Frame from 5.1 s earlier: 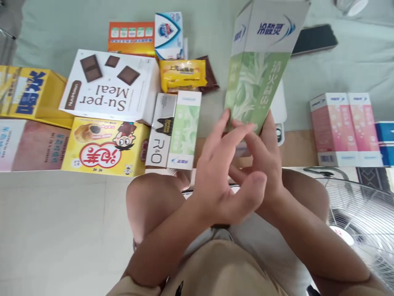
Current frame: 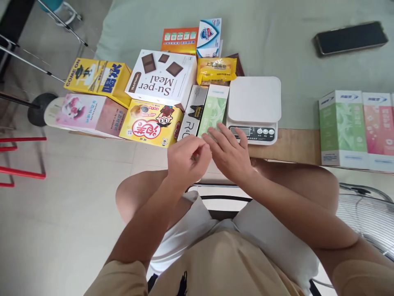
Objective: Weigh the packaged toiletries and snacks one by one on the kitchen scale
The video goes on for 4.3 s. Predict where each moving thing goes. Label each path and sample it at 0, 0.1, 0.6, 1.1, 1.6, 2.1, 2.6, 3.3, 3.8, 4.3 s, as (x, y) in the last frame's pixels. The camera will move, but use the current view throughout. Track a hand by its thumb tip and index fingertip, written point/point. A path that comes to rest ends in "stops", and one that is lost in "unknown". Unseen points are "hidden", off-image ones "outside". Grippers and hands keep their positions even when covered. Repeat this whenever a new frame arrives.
green toothpaste box: (214, 110) (214, 114) (230, 124) (278, 93) (276, 95) (279, 86) (279, 86) (335, 84) (334, 116) (331, 117)
left hand: (205, 144)/(205, 157) (204, 142)/(204, 156) (211, 138)/(209, 126) (267, 129)/(259, 110) (264, 129)/(258, 110) (252, 115)/(235, 98) (251, 121)/(235, 101) (309, 139)/(305, 125) (325, 157)/(319, 147) (313, 157)/(318, 146)
right hand: (211, 147)/(201, 137) (212, 148)/(200, 140) (232, 159)/(222, 156) (271, 131)/(262, 117) (260, 136)/(254, 119) (273, 127)/(280, 100) (275, 129)/(282, 104) (318, 141)/(320, 121) (377, 125)/(366, 114) (347, 126)/(334, 121)

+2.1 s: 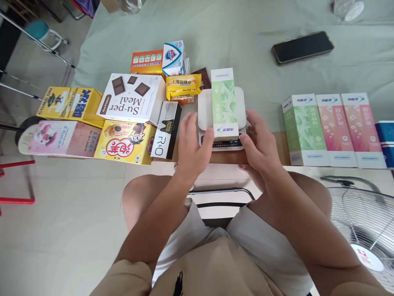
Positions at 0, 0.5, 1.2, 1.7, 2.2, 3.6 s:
green toothpaste box: (225, 104) (225, 104) (267, 100) (287, 123) (288, 123) (281, 132)
left hand: (212, 129)/(201, 113) (210, 136)/(200, 116) (262, 149)/(258, 135) (288, 161)/(283, 151) (281, 161)/(283, 150) (178, 160)/(174, 143)
right hand: (238, 136)/(242, 111) (238, 139)/(242, 115) (272, 149)/(264, 133) (325, 128)/(314, 119) (304, 130)/(295, 125) (176, 176)/(165, 151)

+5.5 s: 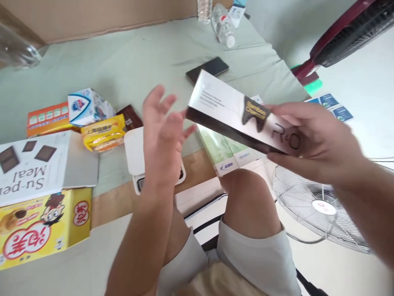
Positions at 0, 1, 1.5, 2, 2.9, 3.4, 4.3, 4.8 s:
silver and black R&O toothpaste box: (246, 115) (287, 98) (293, 95) (283, 103) stops
yellow cream puff snack box: (40, 228) (40, 228) (40, 228) (40, 228) (80, 223) (118, 184) (153, 152) (138, 164)
left hand: (189, 110)/(179, 90) (279, 107)/(274, 103) (290, 100)/(284, 97) (127, 175)/(138, 188) (18, 259)/(14, 249) (61, 249)/(51, 214) (112, 180)/(115, 166) (87, 205)/(87, 191)
right hand: (264, 152)/(255, 116) (300, 83)/(292, 95) (323, 72)/(302, 72) (210, 163)/(193, 160) (88, 252)/(67, 254) (144, 209)/(117, 218) (181, 182)/(170, 163) (187, 195)/(167, 190)

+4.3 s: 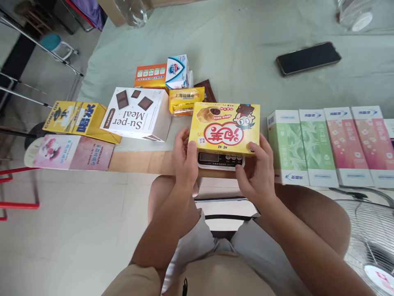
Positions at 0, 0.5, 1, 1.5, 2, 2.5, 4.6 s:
yellow cream puff snack box: (225, 128) (218, 134) outside outside outside outside outside
white Su-per Meal box: (135, 113) (135, 113) (135, 113) (135, 113) (135, 113) (135, 113) (150, 96)
left hand: (192, 139)/(188, 129) (191, 152)/(185, 140) outside/(360, 25) (388, 73)/(386, 56) (386, 83)/outside outside unknown
right hand: (239, 166)/(246, 144) (249, 181)/(264, 169) outside outside outside outside (154, 174)/(111, 92)

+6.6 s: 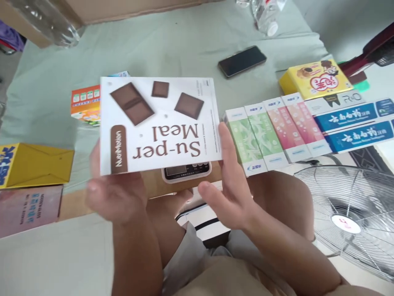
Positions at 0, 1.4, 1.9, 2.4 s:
green toothpaste box: (245, 141) (245, 141) (256, 135) (272, 130)
white Su-per Meal box: (160, 125) (262, 72) stops
left hand: (96, 172)/(123, 136) (240, 105)/(224, 90) (255, 147)/(222, 135) (274, 99)/(260, 67)
right hand: (199, 180)/(232, 116) (301, 103)/(298, 96) (313, 109)/(307, 100) (346, 107)/(347, 98)

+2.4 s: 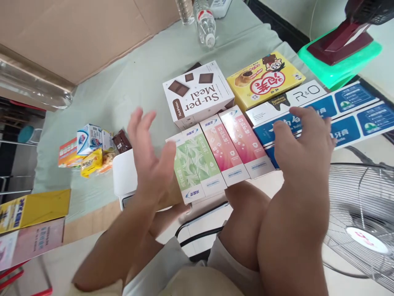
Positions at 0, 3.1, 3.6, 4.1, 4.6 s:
right hand: (276, 122)/(285, 106) (307, 123)/(316, 100) (284, 120)/(297, 106) (209, 172)/(203, 166) (96, 194)/(102, 190)

